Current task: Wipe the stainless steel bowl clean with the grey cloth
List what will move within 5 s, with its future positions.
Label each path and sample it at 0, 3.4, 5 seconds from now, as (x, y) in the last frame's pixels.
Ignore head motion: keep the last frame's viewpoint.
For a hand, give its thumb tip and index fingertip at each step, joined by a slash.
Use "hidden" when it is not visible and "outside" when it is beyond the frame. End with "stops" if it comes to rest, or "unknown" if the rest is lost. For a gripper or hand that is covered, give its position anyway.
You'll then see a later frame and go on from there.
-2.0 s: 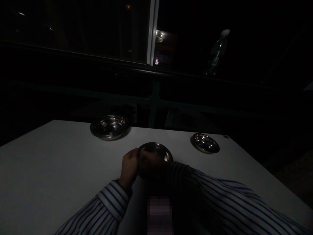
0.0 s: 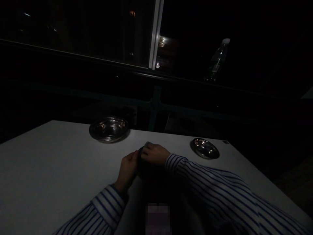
grey cloth: (146, 149) (137, 161) (136, 163)
left hand: (141, 151)/(143, 155) (134, 151)/(138, 156) (132, 151)/(136, 155)
right hand: (145, 158)/(143, 157) (138, 154)/(136, 153) (137, 162)/(133, 160)

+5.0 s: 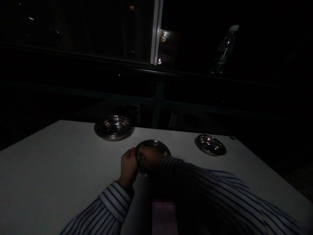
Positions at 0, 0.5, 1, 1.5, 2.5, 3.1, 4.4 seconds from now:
grey cloth: (141, 160) (142, 166) (141, 156) (155, 159) hidden (145, 173) (153, 173)
right hand: (141, 159)/(138, 158) (146, 165)/(144, 165) (142, 150)/(140, 149) (161, 165)/(157, 162) unknown

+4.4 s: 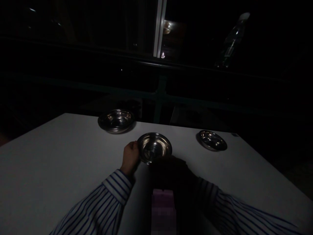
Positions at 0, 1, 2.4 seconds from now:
grey cloth: (154, 164) (148, 160) (152, 163)
right hand: (152, 171)/(147, 169) (146, 171)/(143, 166) (159, 172)/(154, 167)

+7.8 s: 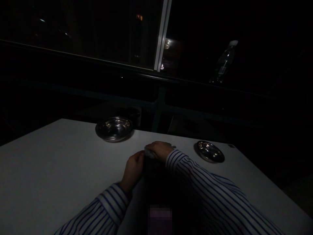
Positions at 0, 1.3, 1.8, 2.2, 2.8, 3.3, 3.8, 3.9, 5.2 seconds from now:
grey cloth: (151, 154) (175, 177) (172, 160) (171, 159) (172, 159) (148, 155) (173, 164) (174, 169) (145, 157)
left hand: (145, 153)/(149, 152) (146, 153)/(150, 154) (146, 153)/(150, 154) (145, 153)/(148, 153) (146, 153)/(149, 153) (144, 154)/(148, 152) (143, 154)/(147, 155) (142, 154)/(146, 154) (138, 153)/(143, 166)
right hand: (150, 154)/(146, 153) (172, 184)/(163, 176) (174, 160)/(168, 154) (172, 164)/(166, 155) (172, 160)/(166, 154) (147, 155)/(141, 152) (175, 170)/(168, 162) (174, 180)/(166, 173) (147, 155)/(145, 154)

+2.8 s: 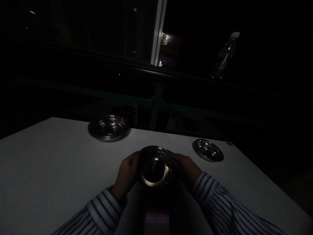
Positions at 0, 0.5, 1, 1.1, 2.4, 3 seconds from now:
small stainless steel bowl: (156, 166) (152, 167) (155, 165) (155, 165) (148, 170) (149, 173)
grey cloth: (169, 159) (144, 155) (170, 165) (171, 169) (141, 157) (138, 165)
left hand: (141, 154)/(145, 153) (139, 154)/(144, 152) (138, 154)/(143, 155) (137, 155)/(142, 154) (133, 154)/(137, 168) (131, 152)/(138, 166)
right hand: (169, 160)/(163, 154) (143, 155)/(137, 152) (172, 171)/(165, 163) (171, 182)/(163, 174) (142, 155)/(140, 154) (137, 163)/(136, 161)

